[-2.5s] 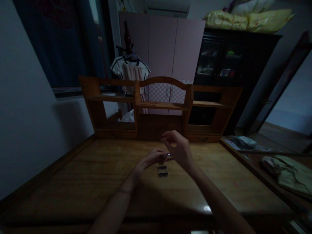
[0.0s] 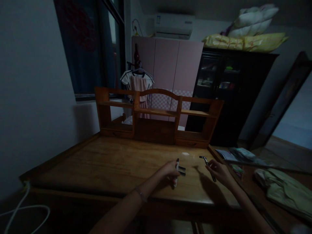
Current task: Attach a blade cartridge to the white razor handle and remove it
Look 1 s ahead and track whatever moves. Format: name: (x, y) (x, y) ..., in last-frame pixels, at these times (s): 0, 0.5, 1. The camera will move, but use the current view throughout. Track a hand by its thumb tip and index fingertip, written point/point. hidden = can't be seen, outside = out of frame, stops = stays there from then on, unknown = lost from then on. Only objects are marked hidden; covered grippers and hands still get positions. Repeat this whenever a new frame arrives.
black and silver razor handle: (210, 168) (215, 172) (214, 171)
white toothbrush: (176, 174) (197, 173) (194, 171)
dark razor blade cartridge: (202, 157) (210, 165) (209, 165)
left hand: (178, 177)/(181, 172) (203, 176)/(203, 178) (201, 175)/(201, 172)
right hand: (207, 166)/(209, 168) (214, 173)/(215, 172) (213, 171)/(213, 170)

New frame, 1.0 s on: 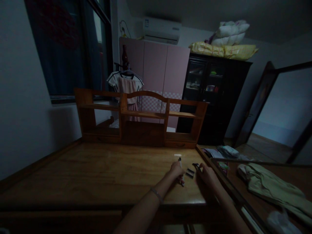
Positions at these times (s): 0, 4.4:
black and silver razor handle: (200, 170) (182, 170)
white toothbrush: (181, 172) (171, 168)
dark razor blade cartridge: (195, 164) (176, 164)
left hand: (188, 175)/(187, 172) (173, 181)/(177, 180)
right hand: (199, 170)/(199, 169) (183, 172)/(182, 172)

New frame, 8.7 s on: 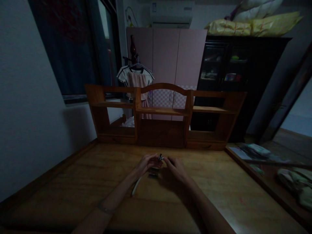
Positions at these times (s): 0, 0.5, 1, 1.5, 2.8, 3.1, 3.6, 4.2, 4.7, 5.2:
black and silver razor handle: (164, 159) (165, 160) (170, 156) (177, 153) (176, 154) (176, 154) (177, 152) (174, 152) (177, 154) (178, 152)
white toothbrush: (136, 185) (136, 185) (136, 185) (136, 185) (136, 185) (140, 178) (150, 146) (156, 148) (163, 152) (161, 152)
dark razor blade cartridge: (160, 157) (161, 157) (160, 155) (160, 165) (157, 171) stops
left hand: (157, 155)/(162, 159) (160, 157)/(163, 159) (158, 156)/(160, 155) (159, 163)/(159, 164) (156, 171)/(158, 164) (150, 167)/(145, 165) (149, 150)/(150, 150) (152, 153)/(155, 147) (158, 157)/(161, 149) (158, 156)/(161, 150)
right hand: (166, 159)/(166, 165) (165, 160)/(167, 166) (169, 156)/(170, 162) (176, 151)/(176, 155) (175, 153)/(175, 157) (175, 153)/(176, 157) (176, 154)/(175, 153) (174, 154)/(173, 153) (175, 154)/(174, 158) (176, 153)/(175, 156)

